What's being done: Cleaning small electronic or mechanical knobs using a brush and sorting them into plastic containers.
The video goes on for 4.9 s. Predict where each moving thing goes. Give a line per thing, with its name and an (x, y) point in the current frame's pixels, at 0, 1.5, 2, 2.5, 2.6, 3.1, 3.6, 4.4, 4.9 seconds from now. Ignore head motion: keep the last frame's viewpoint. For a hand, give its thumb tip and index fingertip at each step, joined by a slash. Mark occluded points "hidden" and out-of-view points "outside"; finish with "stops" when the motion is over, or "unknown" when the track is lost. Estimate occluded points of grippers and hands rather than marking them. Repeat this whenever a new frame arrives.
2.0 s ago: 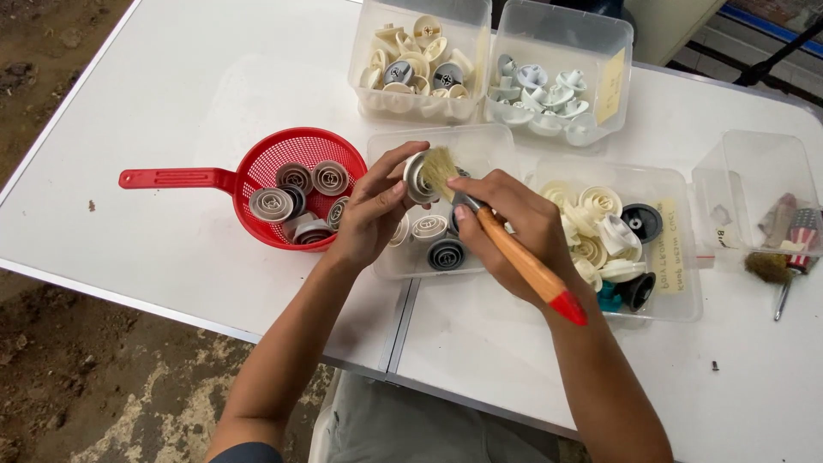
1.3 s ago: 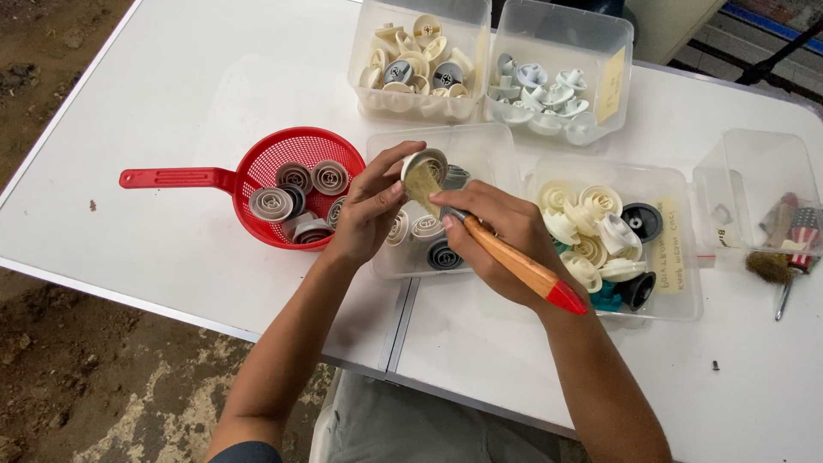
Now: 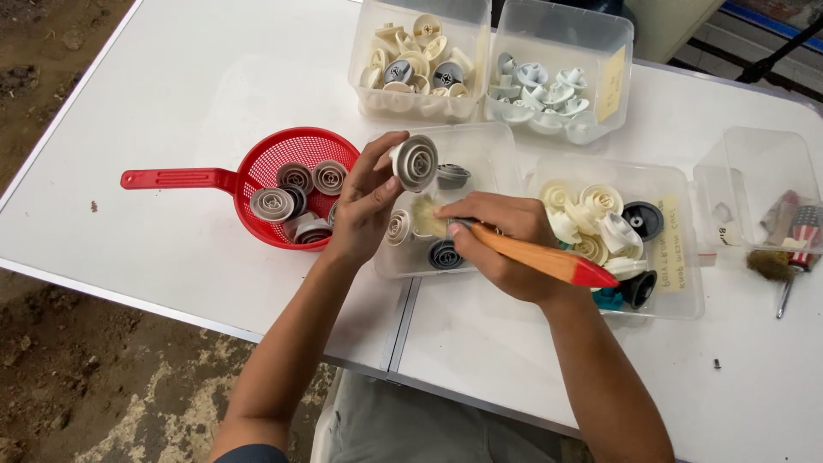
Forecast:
paintbrush with red-tipped wooden handle: (509, 247) (501, 249) (504, 245) (496, 252) (491, 257) (498, 252) (515, 236) (530, 230) (532, 221)
white knob with ringed underside: (415, 163) (422, 172) (425, 182) (432, 181) (430, 181) (430, 174) (427, 180) (433, 183) (430, 186)
left hand: (397, 176)/(404, 131) (395, 174)/(418, 137) (401, 188)/(427, 152) (405, 196)/(429, 153) (402, 198)/(425, 153) (409, 198)/(424, 148) (421, 203)/(429, 146) (445, 214)/(434, 149) (445, 214)/(436, 162)
right hand: (455, 220)/(439, 216) (453, 216)/(440, 210) (463, 206)/(453, 200) (441, 219)/(431, 206) (439, 227)/(429, 216) (444, 222)/(432, 210) (463, 205)/(450, 185) (475, 202)/(463, 193) (481, 195)/(465, 186)

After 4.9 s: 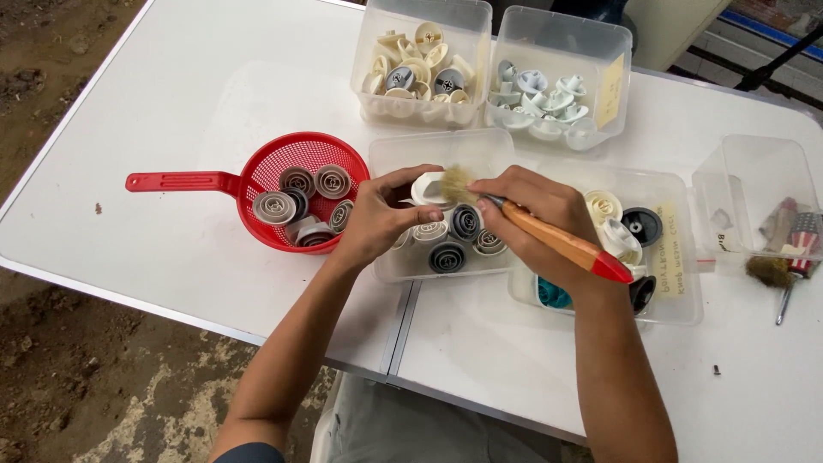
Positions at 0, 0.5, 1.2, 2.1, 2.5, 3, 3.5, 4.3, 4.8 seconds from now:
paintbrush with red-tipped wooden handle: (532, 225) (519, 234) (545, 226) (546, 226) (537, 224) (544, 223) (547, 222) (502, 234) (504, 236)
left hand: (447, 218)/(439, 167) (451, 223)/(446, 178) (447, 214)/(441, 170) (437, 212)/(434, 167) (423, 199)/(422, 157) (433, 199)/(428, 147) (425, 191)/(428, 151) (427, 197)/(439, 157) (431, 196)/(438, 157)
right hand: (482, 199)/(467, 190) (469, 209)/(454, 197) (495, 193)/(485, 186) (497, 199)/(484, 191) (486, 195)/(475, 188) (488, 199)/(477, 190) (499, 199)/(488, 192) (465, 201)/(459, 195) (462, 198)/(456, 192)

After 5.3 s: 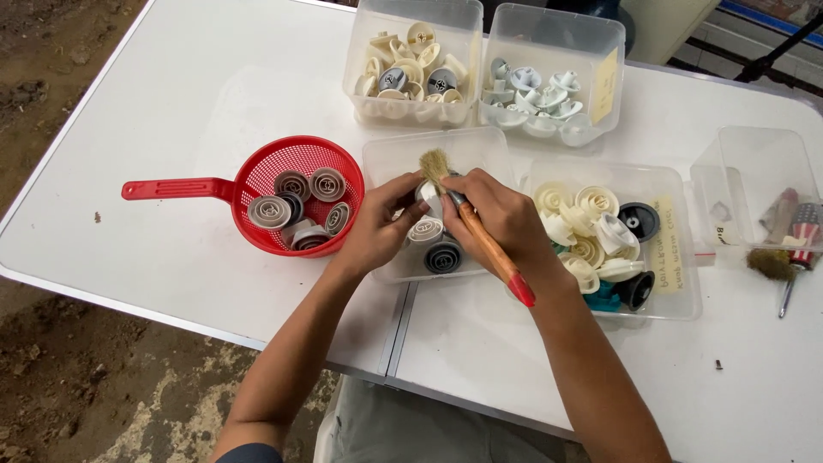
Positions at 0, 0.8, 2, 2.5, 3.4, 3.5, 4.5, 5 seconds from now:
paintbrush with red-tipped wooden handle: (476, 229) (522, 243) (522, 240) (516, 230) (512, 224) (546, 225) (521, 221) (514, 219)
left hand: (430, 203)/(439, 177) (422, 195)/(431, 161) (417, 194)/(431, 156) (410, 200)/(431, 154) (413, 210)/(439, 174) (408, 199)/(432, 152) (434, 215)/(442, 179) (424, 204)/(438, 173)
right hand: (444, 196)/(443, 193) (468, 202)/(464, 198) (465, 209)/(455, 207) (455, 204)/(448, 205) (461, 182)/(455, 178) (479, 190)/(472, 190) (466, 181)/(460, 175) (464, 183)/(457, 179)

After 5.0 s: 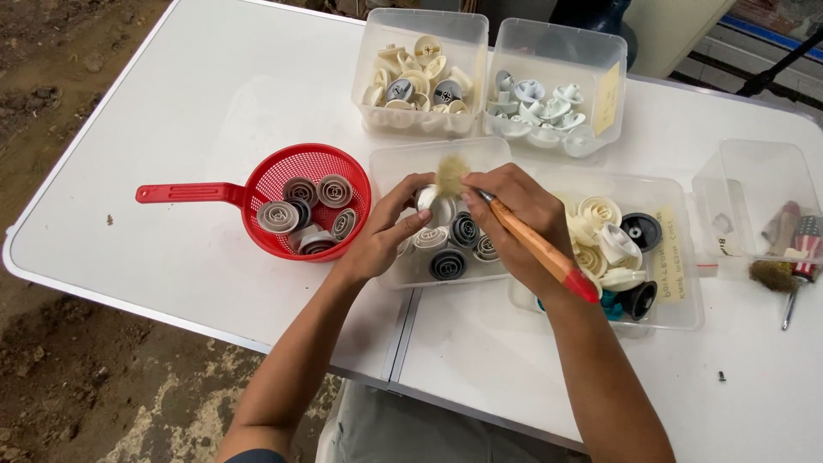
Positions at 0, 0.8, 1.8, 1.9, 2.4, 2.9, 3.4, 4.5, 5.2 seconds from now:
paintbrush with red-tipped wooden handle: (516, 226) (531, 223) (511, 250) (510, 247) (512, 239) (519, 239) (504, 234) (543, 215) (450, 275)
white knob with ringed underside: (436, 206) (420, 188) (425, 210) (427, 211) (428, 214) (421, 192) (418, 187) (444, 203) (414, 207)
left hand: (428, 212)/(442, 182) (413, 191)/(427, 155) (412, 200)/(435, 183) (416, 201)/(440, 185) (419, 204)/(439, 186) (410, 191)/(421, 163) (406, 188)/(415, 161) (427, 209)/(442, 187) (226, 148)/(234, 144)
right hand: (467, 191)/(461, 187) (469, 197)/(462, 189) (455, 214)/(446, 211) (461, 213)/(453, 213) (458, 209)/(454, 196) (452, 229)/(445, 229) (446, 224)/(438, 227) (497, 187)/(491, 192) (406, 250)/(412, 213)

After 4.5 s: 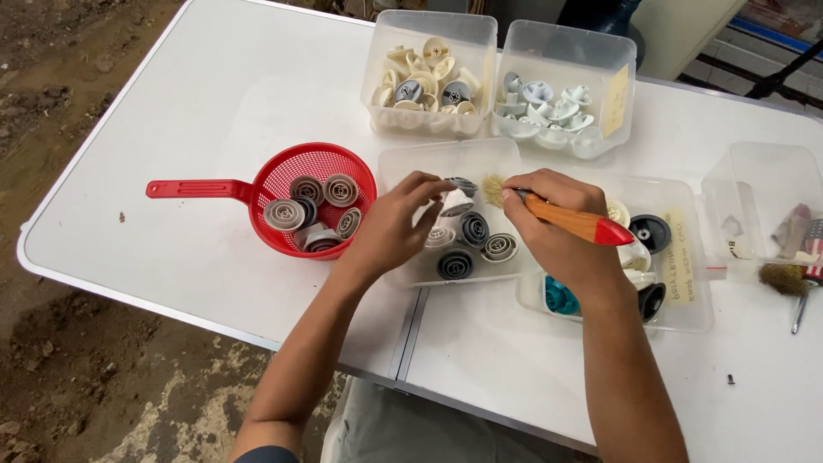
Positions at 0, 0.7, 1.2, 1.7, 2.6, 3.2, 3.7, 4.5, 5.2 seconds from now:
paintbrush with red-tipped wooden handle: (556, 215) (462, 272) (451, 116) (505, 144) (456, 282) (451, 244) (491, 287) (519, 324) (511, 310)
white knob with ringed underside: (455, 202) (452, 172) stops
off-white knob with ringed underside: (341, 190) (341, 190) (341, 190) (341, 190) (396, 234) (403, 199) (411, 278) (452, 270) (456, 263)
red plastic strainer with handle: (312, 199) (312, 199) (312, 199) (312, 199) (312, 199) (298, 170) stops
clear plastic container of ringed knobs: (454, 212) (454, 212) (454, 212) (454, 212) (454, 212) (456, 180) stops
left hand: (439, 207)/(454, 185) (247, 143)/(255, 140) (362, 29)/(388, 11) (409, 89)/(456, 113) (413, 259)/(394, 216) (420, 216)/(402, 188) (424, 294)/(415, 266) (453, 291)/(462, 246) (456, 294)/(460, 245)
right hand: (510, 187)/(503, 191) (419, 247)/(426, 210) (404, 126)/(444, 81) (477, 120)/(500, 107) (430, 298)/(437, 248) (427, 243)/(447, 225) (461, 278)/(478, 259) (488, 301)/(481, 293) (480, 292)/(478, 274)

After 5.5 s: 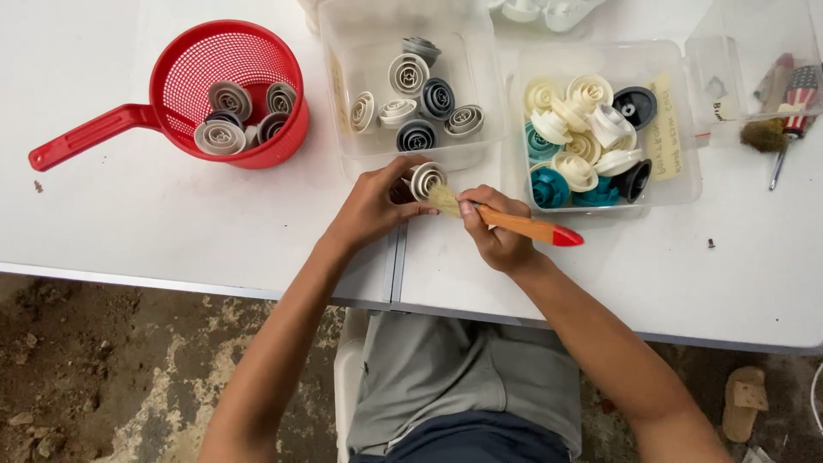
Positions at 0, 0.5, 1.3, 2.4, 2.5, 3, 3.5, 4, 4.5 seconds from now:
paintbrush with red-tipped wooden handle: (502, 219) (507, 216) (505, 219) (494, 166) (500, 167) (503, 177) (527, 122) (514, 105) (518, 106)
off-white knob with ringed underside: (428, 181) (427, 185) (422, 186) (405, 88) (402, 88) (415, 102) (431, 47) stops
left hand: (435, 213)/(431, 160) (437, 215)/(430, 163) (433, 215)/(428, 159) (415, 116)/(405, 52) (416, 120)/(405, 56) (427, 136)/(414, 72) (447, 99)/(438, 13) (445, 105)/(435, 25) (445, 100)/(437, 19)
right hand: (466, 203)/(460, 200) (471, 195)/(461, 190) (470, 205)/(458, 203) (444, 129)/(437, 112) (449, 128)/(443, 111) (464, 136)/(457, 123) (474, 76)/(466, 59) (465, 65)/(455, 47) (466, 72)/(460, 50)

